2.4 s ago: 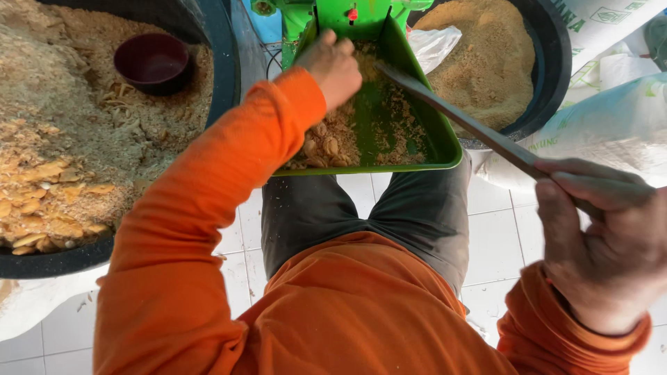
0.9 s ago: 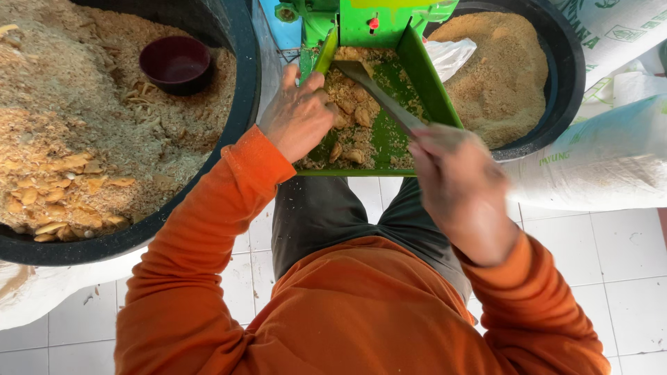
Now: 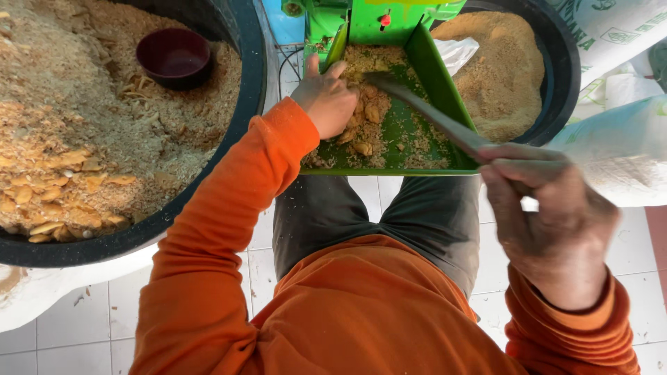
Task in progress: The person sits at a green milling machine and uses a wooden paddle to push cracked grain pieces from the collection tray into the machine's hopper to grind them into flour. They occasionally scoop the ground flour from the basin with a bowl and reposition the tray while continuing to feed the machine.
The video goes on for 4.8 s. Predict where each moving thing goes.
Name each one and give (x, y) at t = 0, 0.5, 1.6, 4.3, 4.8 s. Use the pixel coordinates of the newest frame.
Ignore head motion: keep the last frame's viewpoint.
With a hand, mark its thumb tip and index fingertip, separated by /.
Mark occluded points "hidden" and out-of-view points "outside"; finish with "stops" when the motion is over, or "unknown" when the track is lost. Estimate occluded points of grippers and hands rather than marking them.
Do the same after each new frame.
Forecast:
long wooden paddle: (448, 126) (402, 104) (427, 101) hidden hidden
small heap of cracked grain pieces: (365, 109) (366, 104) (363, 97) (389, 73) (370, 97)
left hand: (340, 108)/(336, 107) (344, 142)/(336, 129) (329, 133)/(320, 131) (417, 145)/(428, 147) (328, 137)/(311, 141)
right hand: (477, 167)/(496, 164) (408, 150)/(421, 151) (443, 140)/(455, 137) unknown

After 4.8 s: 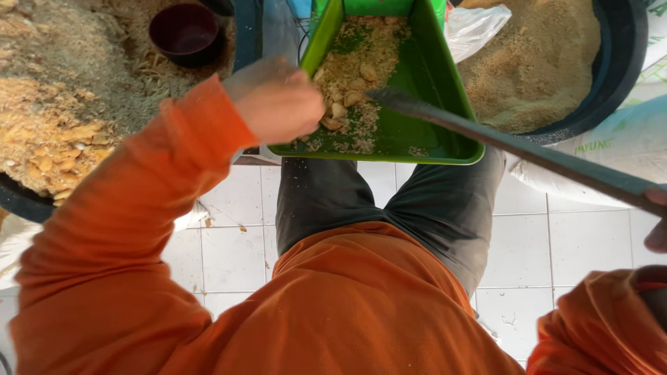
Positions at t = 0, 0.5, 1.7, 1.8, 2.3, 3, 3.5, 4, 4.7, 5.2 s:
long wooden paddle: hidden (513, 140) (176, 40) (170, 44) (149, 56) (143, 65) (177, 48) (188, 38) (183, 43) (159, 40)
small heap of cracked grain pieces: (354, 75) (358, 63) (304, 56) (286, 42) (308, 50) (345, 37) (334, 44) (347, 43) stops
left hand: (325, 117)/(308, 121) (325, 78)/(333, 80) (253, 55)/(251, 45) (247, 55)/(244, 45) (238, 64)/(236, 57) (249, 74)/(247, 65) (274, 72)/(274, 54) (288, 65)/(290, 44) (280, 65)/(278, 41) (268, 63)/(261, 42)

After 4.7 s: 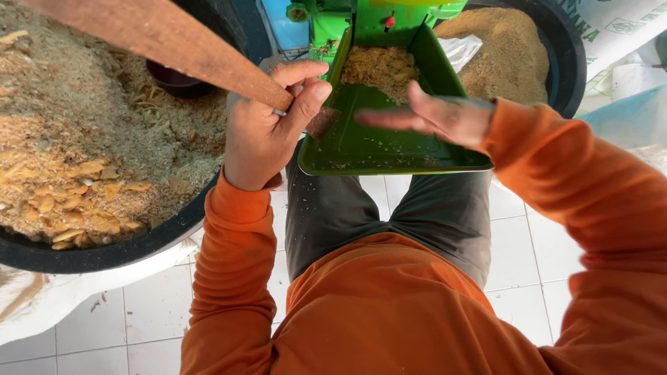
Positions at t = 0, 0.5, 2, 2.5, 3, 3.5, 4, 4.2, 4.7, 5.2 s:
long wooden paddle: (235, 73) (217, 71) (232, 84) (236, 76) (329, 56) (519, 103) (519, 104) (470, 94) (455, 102) (451, 108)
small heap of cracked grain pieces: (380, 69) (380, 69) (371, 64) (355, 58) (388, 58) (388, 58) (399, 70) (395, 78) (389, 81) (478, 6)
left hand: (323, 90)/(320, 69) (315, 88)/(308, 70) (325, 103)/(322, 84) (327, 95)/(326, 71) (381, 89)/(381, 66) (435, 120)/(448, 79) (366, 87)/(374, 82) (357, 89)/(371, 83) (357, 79)/(357, 80) (352, 84)/(347, 90)
right hand: (405, 114)/(365, 120) (350, 135)/(339, 126) (402, 95)/(408, 91) (386, 137)/(387, 96) (420, 110)/(422, 101) (561, 115)/(609, 93) (576, 129)/(609, 132) (495, 129)/(531, 127) (472, 145)/(502, 146) (463, 142)/(489, 140)

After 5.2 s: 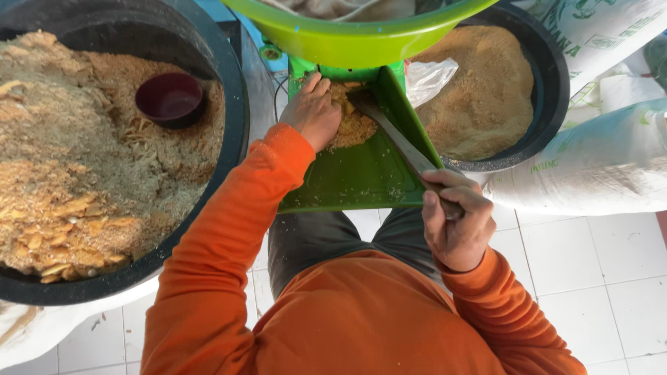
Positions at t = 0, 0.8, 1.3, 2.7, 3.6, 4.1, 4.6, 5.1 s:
long wooden paddle: (406, 149) (371, 139) (431, 167) (437, 175) (442, 166) (389, 140) (372, 160) (357, 159)
small heap of cracked grain pieces: (352, 117) (336, 118) (313, 117) (321, 140) (316, 139) (296, 134) (250, 165) (277, 155)
left hand: (328, 115)/(323, 121) (318, 136)/(321, 132) (323, 134)/(324, 134) (324, 113)/(317, 123) (333, 138)/(333, 133) (340, 146)/(340, 134) (318, 142)/(309, 146) (320, 143)/(311, 144)
right hand: (420, 181)/(441, 180) (388, 194)/(401, 188) (473, 221)/(499, 218) (474, 216)/(495, 214) (488, 221)/(500, 220) (406, 186)/(413, 183) (404, 210)/(416, 207) (365, 207)/(367, 202)

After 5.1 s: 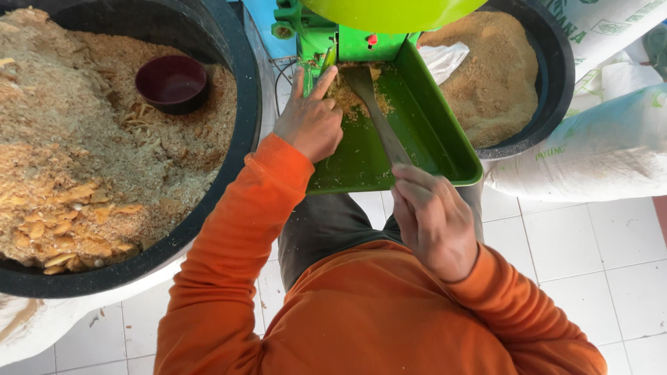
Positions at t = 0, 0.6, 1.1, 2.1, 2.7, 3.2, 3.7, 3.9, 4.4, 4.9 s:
long wooden paddle: (386, 133) (394, 180) (381, 127) (412, 132) (458, 136) (429, 112) (412, 113) (445, 144) (410, 141) (420, 116)
small heap of cracked grain pieces: (354, 96) (359, 93) (372, 94) (370, 87) (378, 69) (365, 71) (363, 77) (382, 66) hidden hidden
left hand: (334, 125)/(324, 127) (325, 140)/(315, 143) (322, 143)/(316, 145) (326, 144)/(336, 119) (352, 108)/(367, 90) (337, 137)/(351, 128) (333, 132)/(341, 127) (333, 141)/(347, 134) (340, 146)/(355, 133) (346, 144)/(358, 132)
right hand: (393, 185)/(398, 179) (429, 246)/(443, 239) (381, 176)/(392, 171) (435, 181)/(445, 175) (488, 183)/(502, 176) (443, 154)/(452, 146) (426, 159)/(435, 150) (469, 187)/(482, 183) (441, 181)/(450, 175) (448, 170)/(457, 164)

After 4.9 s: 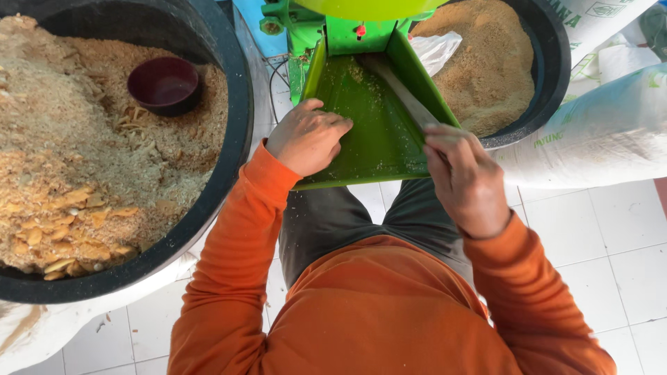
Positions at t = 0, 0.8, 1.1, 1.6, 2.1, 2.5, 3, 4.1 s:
long wooden paddle: (411, 105) (441, 125) (433, 116) (455, 130) (463, 130) (448, 124) (418, 114) (469, 119)
dark maroon bowl: (165, 85) (162, 83) (163, 83) (164, 68) (160, 65) (198, 73) (199, 93) hidden
left hand: (338, 138)/(351, 125) (144, 61)/(135, 69) (151, 63)/(145, 72) (153, 64)/(144, 75) (140, 63)/(115, 71) (199, 92)/(175, 77) (200, 110)/(178, 92) (178, 72)/(142, 55)
right hand: (441, 159)/(449, 152) (482, 165)/(495, 160) (488, 167)/(498, 159) (545, 185)/(552, 185) (531, 186)/(544, 188) (508, 178)/(520, 185) (485, 166)/(496, 167) (534, 164)/(542, 169)

